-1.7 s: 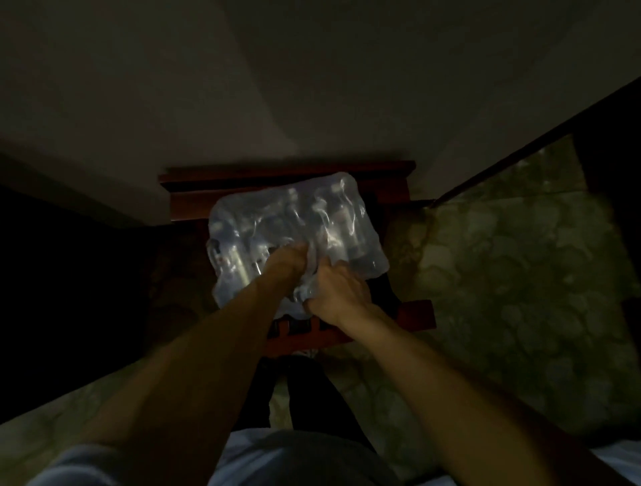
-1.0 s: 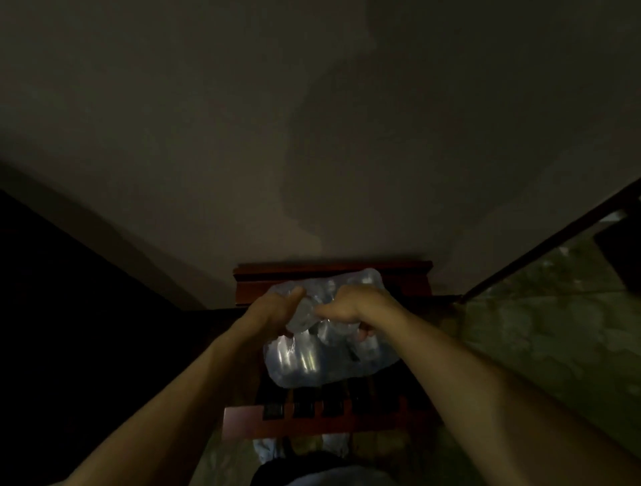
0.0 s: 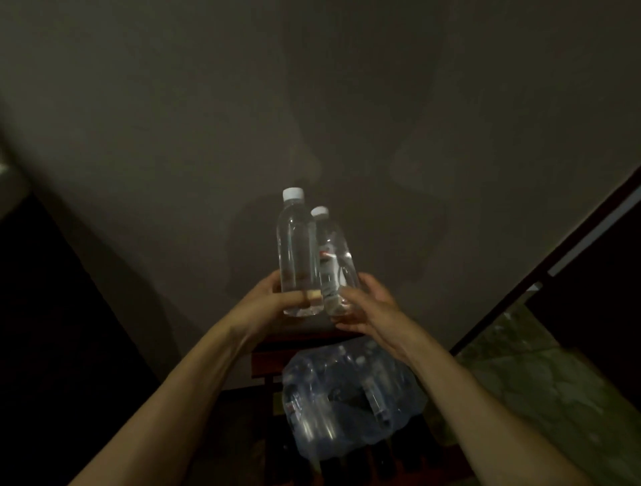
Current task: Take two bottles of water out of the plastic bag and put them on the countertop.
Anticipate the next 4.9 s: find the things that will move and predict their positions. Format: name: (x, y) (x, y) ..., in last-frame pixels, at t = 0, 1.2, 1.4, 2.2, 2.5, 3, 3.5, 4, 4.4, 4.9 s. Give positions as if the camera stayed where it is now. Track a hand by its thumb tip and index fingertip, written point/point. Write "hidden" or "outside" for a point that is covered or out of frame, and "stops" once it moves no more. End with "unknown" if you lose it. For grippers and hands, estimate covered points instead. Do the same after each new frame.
clear water bottle with white cap: (297, 253) outside hidden outside outside outside outside outside outside outside
clear water bottle with white cap: (335, 263) outside outside outside outside outside outside outside outside outside
left hand: (318, 301)/(315, 276) outside unknown
right hand: (334, 289)/(336, 278) outside/(26, 290) outside outside outside outside outside outside outside outside

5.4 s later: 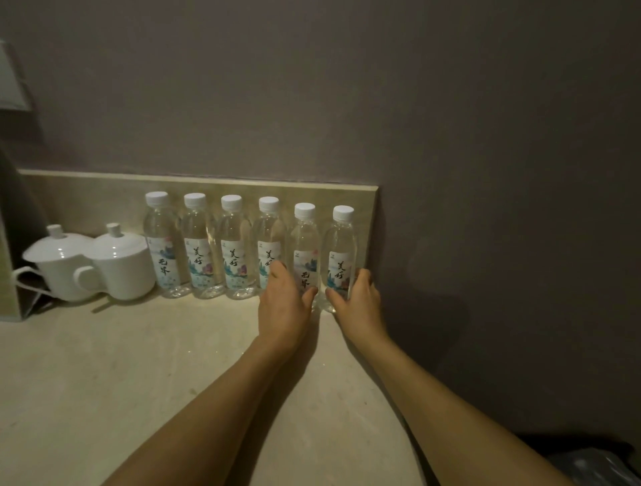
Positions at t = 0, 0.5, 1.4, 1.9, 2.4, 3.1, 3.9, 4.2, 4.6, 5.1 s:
left hand: (315, 287)/(289, 269) (316, 281)/(293, 269) (312, 278)/(291, 268) (311, 278)/(291, 270) (312, 279)/(293, 270) (407, 275)/(403, 294) outside outside outside outside
right hand: (329, 288)/(352, 274) (328, 284)/(348, 272) (328, 279)/(346, 268) (329, 278)/(346, 268) (328, 278)/(346, 269) (436, 277)/(438, 273) outside outside outside outside

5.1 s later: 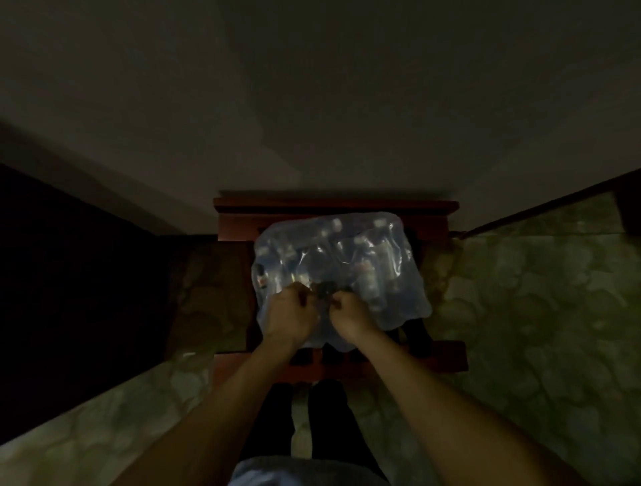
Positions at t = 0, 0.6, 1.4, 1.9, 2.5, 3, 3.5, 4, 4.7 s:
clear water bottle with white cap: hidden hidden hidden hidden (264, 293) (226, 296) (203, 291) (119, 374) hidden
clear water bottle with white cap: hidden hidden (317, 294) (322, 299) (326, 306) (337, 314) (309, 291) (220, 346) hidden
left hand: (307, 291)/(309, 297) (291, 293)/(297, 294) (261, 295)/(257, 298) (271, 300)/(263, 301) (262, 290)/(265, 302) (228, 279)/(220, 300) (193, 275)/(204, 288) (100, 418)/(155, 359) unknown
right hand: (333, 305)/(329, 314) (301, 304)/(309, 305) (304, 299)/(322, 297) (309, 305)/(332, 293) (316, 315)/(344, 294) (317, 317)/(350, 294) (291, 267)/(338, 274) (213, 396)/(253, 342) unknown

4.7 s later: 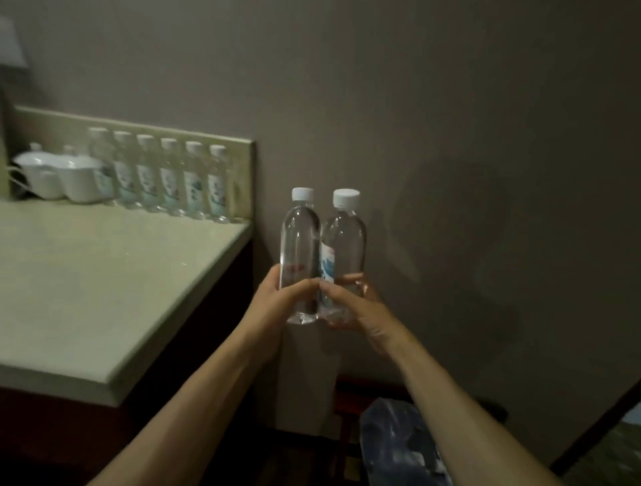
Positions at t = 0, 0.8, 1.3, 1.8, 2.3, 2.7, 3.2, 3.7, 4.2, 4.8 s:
clear water bottle with white cap: (299, 257) (65, 189) (69, 176) (49, 170) (53, 166) (69, 169) (79, 168) stops
clear water bottle with white cap: (342, 256) (141, 197) (128, 188) (113, 185) (120, 185) (123, 184) (131, 181) stops
left hand: (322, 283)/(311, 269) (99, 202)/(101, 198) (98, 187)/(92, 173) (78, 180)/(80, 164) (83, 187)/(83, 170) (95, 201)/(84, 189) (102, 196)/(93, 186) (102, 195)/(96, 184) stops
right hand: (320, 287)/(329, 282) (109, 215)/(129, 208) (94, 214)/(116, 201) (84, 205)/(117, 188) (93, 203)/(125, 190) (97, 198)/(134, 191) (110, 196)/(142, 189) (116, 197)/(147, 189) (115, 196)/(149, 187) (113, 195)/(144, 189)

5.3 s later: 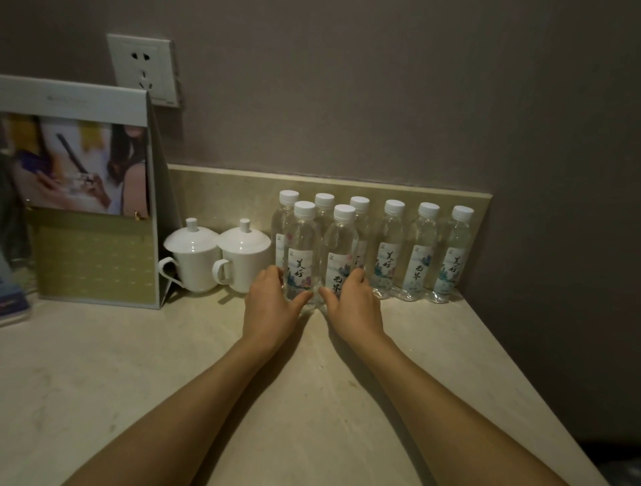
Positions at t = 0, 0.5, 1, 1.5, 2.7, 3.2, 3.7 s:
clear water bottle with white cap: (301, 256) (301, 255) (330, 273) hidden hidden hidden hidden
left hand: (311, 289)/(289, 271) (317, 293)/(289, 271) (413, 302)/(414, 316) outside outside outside outside
right hand: (322, 286)/(355, 267) (319, 287)/(355, 267) (435, 308)/(440, 305) outside outside outside outside

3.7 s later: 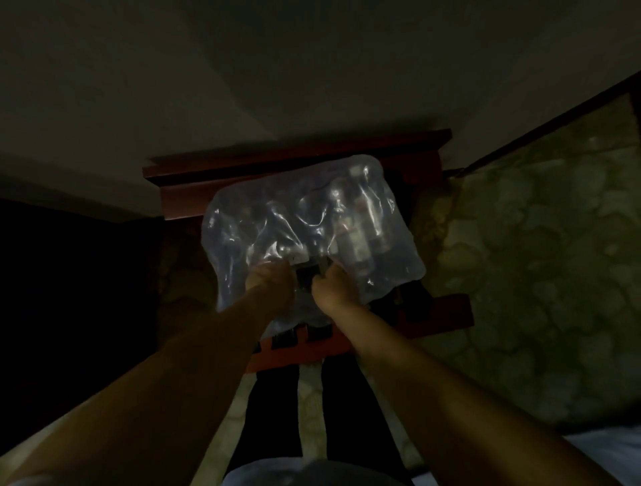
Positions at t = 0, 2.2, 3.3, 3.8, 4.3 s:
clear water bottle with white cap: hidden hidden (297, 269) outside hidden
clear water bottle with white cap: hidden (338, 285) (383, 270) (306, 77) hidden
left hand: (282, 283)/(277, 266) (320, 254)/(304, 247) (325, 224)/(259, 257) unknown
right hand: (320, 277)/(315, 268) (321, 275)/(319, 287) (344, 276)/(384, 236) unknown

